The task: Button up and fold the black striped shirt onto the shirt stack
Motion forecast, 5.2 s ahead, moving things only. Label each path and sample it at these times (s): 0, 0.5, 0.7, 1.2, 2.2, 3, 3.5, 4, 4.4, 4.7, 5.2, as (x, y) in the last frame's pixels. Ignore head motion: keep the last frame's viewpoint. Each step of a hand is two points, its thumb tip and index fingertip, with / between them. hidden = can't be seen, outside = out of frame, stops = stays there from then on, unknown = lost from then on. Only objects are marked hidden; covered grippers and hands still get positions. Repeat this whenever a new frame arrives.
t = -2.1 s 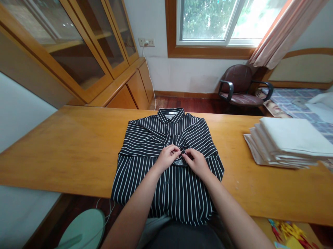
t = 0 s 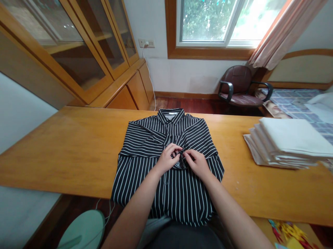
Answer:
left hand: (178, 155)/(183, 151) (163, 144)/(164, 141) (160, 143)/(160, 140) (165, 144)/(168, 144) (163, 147)/(162, 140) (167, 151)/(172, 146) (187, 163)/(188, 151) (185, 164)/(188, 153) (184, 163)/(187, 153) (178, 159)/(183, 151) (161, 156)/(163, 144)
right hand: (186, 154)/(184, 156) (189, 156)/(185, 154) (191, 158)/(187, 147) (217, 151)/(212, 145) (217, 151)/(215, 141) (212, 152)/(203, 147) (188, 143)/(189, 134) (198, 132)/(200, 125) (192, 133)/(195, 126) (193, 134)/(196, 127) (193, 134)/(192, 127)

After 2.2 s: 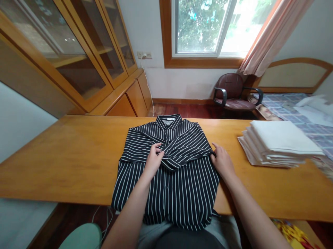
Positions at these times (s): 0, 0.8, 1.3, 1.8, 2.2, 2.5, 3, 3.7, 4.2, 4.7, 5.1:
left hand: (162, 151)/(161, 144) (166, 155)/(170, 150) (186, 166)/(186, 154) (184, 167)/(186, 156) (183, 166)/(185, 156) (177, 162)/(181, 154) (160, 161)/(162, 149) (142, 144)/(147, 138) (144, 145)/(150, 139) (148, 149)/(153, 140) (143, 162)/(149, 149)
right hand: (213, 154)/(212, 143) (209, 155)/(200, 150) (186, 147)/(187, 138) (195, 136)/(197, 129) (189, 137)/(192, 130) (190, 138)/(193, 131) (191, 138)/(189, 131) (173, 153)/(170, 146) (156, 147)/(157, 139) (166, 139)/(167, 129) (180, 144)/(179, 135)

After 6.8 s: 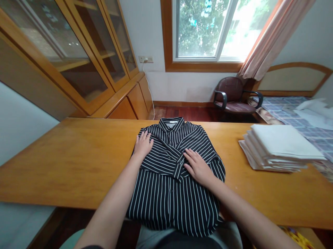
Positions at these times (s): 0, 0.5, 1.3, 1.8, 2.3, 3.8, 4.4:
left hand: (152, 139)/(151, 133) (186, 153)/(187, 144) (180, 152)/(182, 143) (177, 150)/(179, 142) (176, 149)/(178, 141) unknown
right hand: (185, 165)/(183, 153) (195, 154)/(196, 145) (192, 159)/(194, 147) (189, 161)/(192, 149) (197, 156)/(200, 146) (185, 170)/(187, 156) (186, 164)/(187, 152)

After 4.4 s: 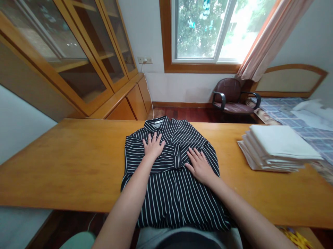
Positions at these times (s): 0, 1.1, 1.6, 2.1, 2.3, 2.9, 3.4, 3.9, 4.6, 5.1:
black striped shirt: (173, 173) (175, 171) (176, 170) (176, 170) (176, 169) (173, 164) (168, 164) stops
left hand: (164, 141)/(161, 134) (160, 140)/(156, 134) (158, 143)/(152, 137) (154, 148)/(148, 142) (160, 145)/(158, 140) (153, 146)/(148, 140) (146, 147)/(140, 142) (145, 147)/(140, 142) (176, 147)/(177, 144) (168, 148)/(170, 143)
right hand: (186, 165)/(187, 152) (192, 163)/(197, 152) (193, 156)/(195, 145) (192, 159)/(191, 151) (188, 163)/(191, 153) (184, 149)/(182, 140) (193, 147)/(189, 141) (214, 144)/(219, 142) (176, 165)/(172, 160) (194, 156)/(196, 147)

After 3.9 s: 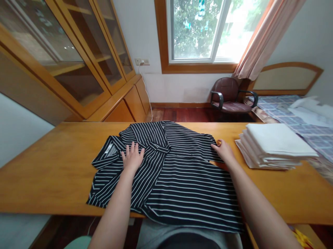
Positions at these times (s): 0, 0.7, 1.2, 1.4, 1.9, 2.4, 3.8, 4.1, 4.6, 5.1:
left hand: (143, 148)/(138, 144) (173, 148)/(175, 145) (166, 149)/(168, 144) (166, 149)/(168, 144) (166, 148)/(167, 144) (165, 148)/(167, 144) (163, 150)/(165, 145) (163, 150)/(165, 145) (158, 142)/(159, 138) (153, 142)/(153, 137)
right hand: (212, 144)/(217, 141) (174, 166)/(169, 161) (192, 156)/(194, 147) (195, 151)/(194, 149) (218, 137)/(216, 138) (215, 139)/(215, 139) (206, 138)/(209, 133) (212, 132)/(215, 129) (210, 131)/(211, 128) (205, 127)/(204, 127)

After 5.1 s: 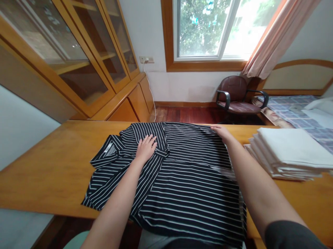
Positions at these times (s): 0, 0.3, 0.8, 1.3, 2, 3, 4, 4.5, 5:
right hand: (211, 129)/(210, 128) (214, 128)/(212, 126) (215, 132)/(215, 129) (208, 169)/(211, 169) (213, 174)/(217, 169) (220, 163)/(220, 160) (207, 165)/(204, 162) (205, 163)/(203, 161) (207, 161)/(207, 156)

